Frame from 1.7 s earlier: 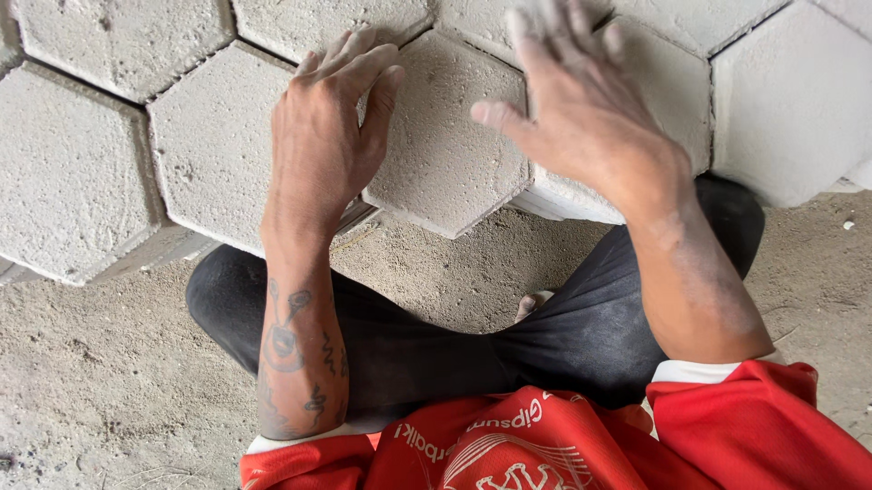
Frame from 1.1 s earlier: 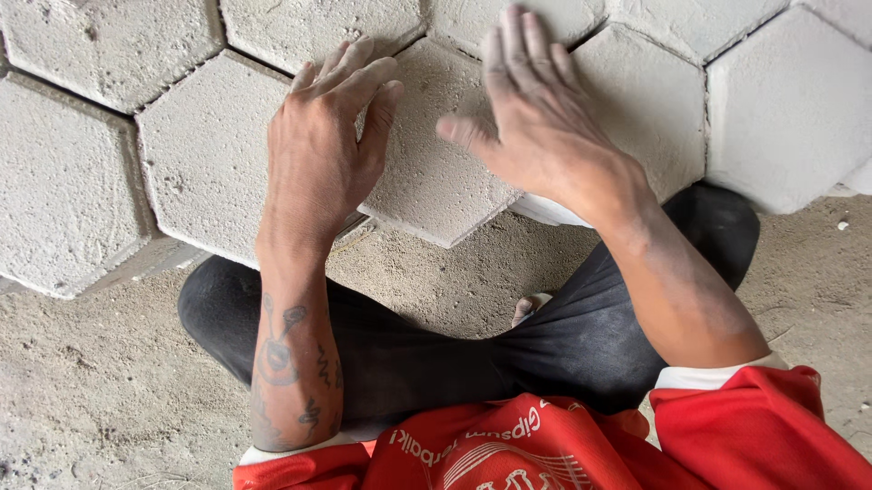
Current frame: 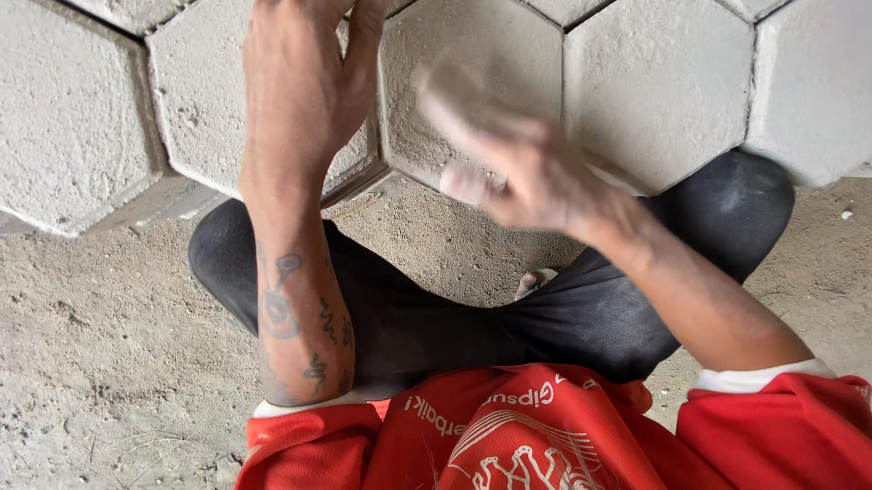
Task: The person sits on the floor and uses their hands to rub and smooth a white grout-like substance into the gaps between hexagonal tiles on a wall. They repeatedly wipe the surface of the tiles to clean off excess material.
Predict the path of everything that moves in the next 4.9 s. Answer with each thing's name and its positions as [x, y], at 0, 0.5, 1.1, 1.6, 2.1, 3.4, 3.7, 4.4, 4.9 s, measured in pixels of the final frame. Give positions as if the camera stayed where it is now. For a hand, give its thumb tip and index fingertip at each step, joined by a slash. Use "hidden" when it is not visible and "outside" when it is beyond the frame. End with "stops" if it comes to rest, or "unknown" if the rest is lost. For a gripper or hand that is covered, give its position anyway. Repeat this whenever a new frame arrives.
right hand: [440, 181]/[429, 87] [473, 230]/[456, 152] [504, 143]/[538, 47] [506, 133]/[535, 46] [677, 96]/[625, 34] [675, 62]/[640, 38] unknown

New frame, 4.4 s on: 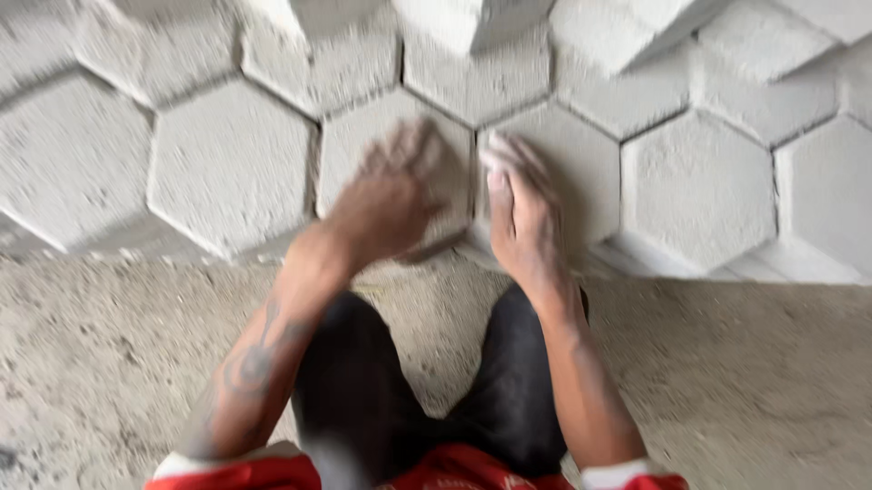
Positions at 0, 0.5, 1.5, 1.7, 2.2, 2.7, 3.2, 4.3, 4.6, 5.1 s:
left hand: [442, 201]/[440, 132] [384, 106]/[389, 75] [380, 115]/[376, 73] [383, 114]/[383, 73] [343, 117]/[366, 66] [334, 111]/[349, 67] [288, 99]/[303, 62] [262, 83]/[272, 38] [264, 96]/[276, 42] [276, 116]/[287, 52]
right hand: [498, 175]/[484, 149] [497, 78]/[549, 46] [482, 68]/[499, 25] [450, 93]/[469, 43] [405, 109]/[440, 53] [385, 121]/[412, 63] [322, 69]/[388, 26] [316, 98]/[317, 50] [319, 110]/[325, 51] [328, 103]/[337, 65]

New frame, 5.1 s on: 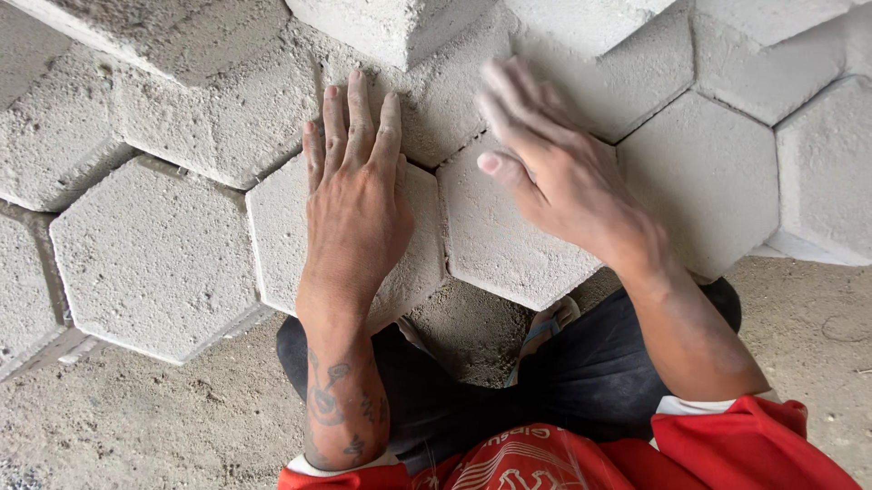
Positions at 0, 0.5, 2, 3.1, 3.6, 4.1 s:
left hand: [387, 177]/[392, 96] [383, 184]/[392, 95] [356, 185]/[379, 107] [378, 189]/[389, 107] [403, 178]/[408, 136] [399, 180]/[404, 159]
right hand: [482, 171]/[470, 110] [448, 238]/[456, 156] [433, 113]/[458, 42] [524, 256]/[527, 155] [482, 299]/[494, 182] [522, 362]/[519, 264]

